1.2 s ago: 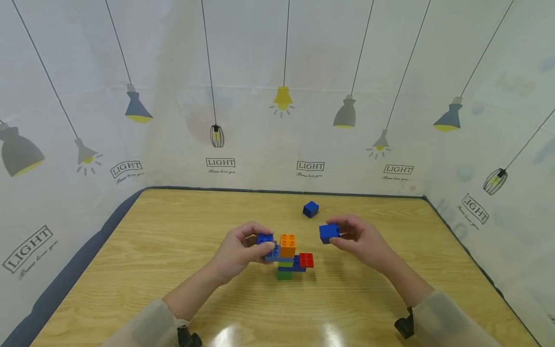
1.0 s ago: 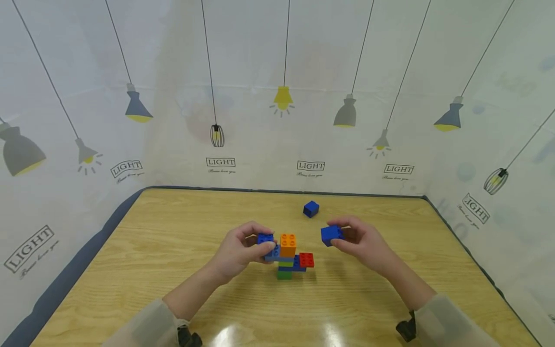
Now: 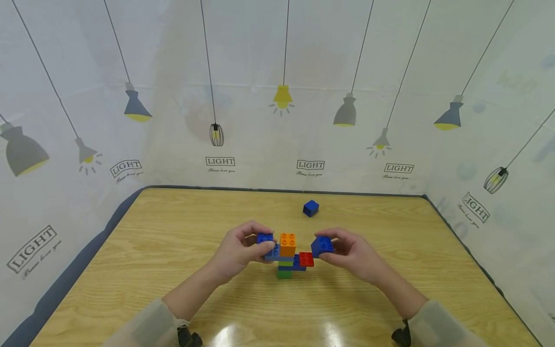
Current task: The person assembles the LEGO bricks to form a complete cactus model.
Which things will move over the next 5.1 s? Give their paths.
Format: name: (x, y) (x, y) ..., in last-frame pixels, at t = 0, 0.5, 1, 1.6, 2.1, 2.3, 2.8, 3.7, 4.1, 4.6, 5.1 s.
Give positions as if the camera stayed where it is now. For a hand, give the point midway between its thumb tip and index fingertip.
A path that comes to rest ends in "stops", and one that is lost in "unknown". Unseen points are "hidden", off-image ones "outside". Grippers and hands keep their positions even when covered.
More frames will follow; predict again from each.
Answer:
right hand: (316, 243) (312, 247) (310, 248) (309, 243) (309, 244) (308, 243) (310, 243) (327, 243) (332, 239) (333, 218) (326, 208)

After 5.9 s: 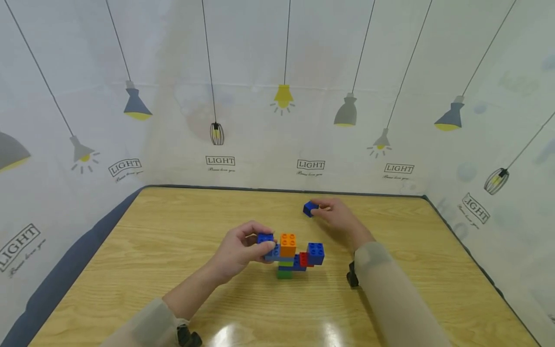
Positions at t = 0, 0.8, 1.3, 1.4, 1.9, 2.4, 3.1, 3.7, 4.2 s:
blue square LEGO brick: (310, 208) (314, 218) (316, 219) (317, 218) (323, 212) (328, 216) (308, 226) (292, 233) (289, 233)
right hand: (310, 204) (312, 210) (313, 215) (314, 215) (320, 212) (325, 216) (309, 222) (293, 231) (293, 228)

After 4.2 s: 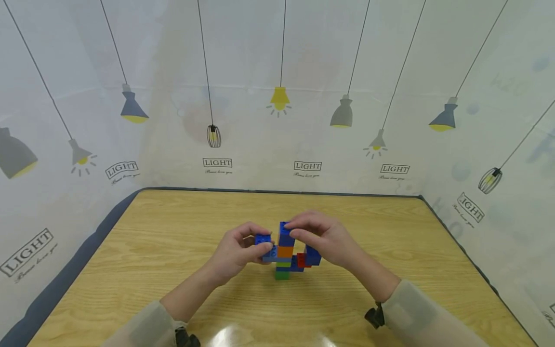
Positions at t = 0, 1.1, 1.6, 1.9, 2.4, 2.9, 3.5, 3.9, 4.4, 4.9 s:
blue square LEGO brick: (312, 256) (312, 256) (312, 256) (312, 256) (312, 256) (312, 256) (312, 256) (314, 254) (314, 253) (316, 245)
blue square LEGO brick: (286, 233) (286, 235) (286, 235) (285, 235) (285, 235) (287, 235) (287, 235) (286, 235) (287, 231) (287, 214)
left hand: (272, 237) (272, 237) (272, 236) (272, 237) (272, 236) (270, 235) (261, 239) (263, 242) (264, 237) (264, 227)
right hand: (290, 228) (286, 225) (286, 225) (286, 225) (286, 225) (298, 220) (318, 245) (314, 250) (312, 248) (311, 244)

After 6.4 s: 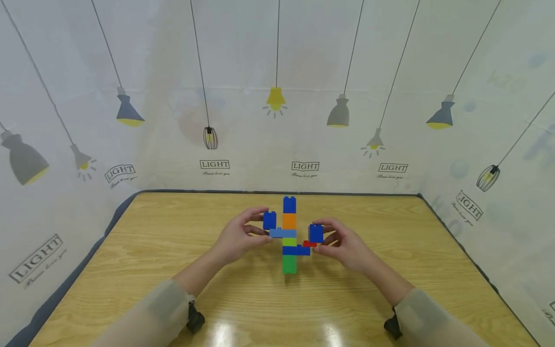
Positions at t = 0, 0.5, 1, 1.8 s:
blue square LEGO brick: (290, 205) (287, 207) (288, 212) (287, 219)

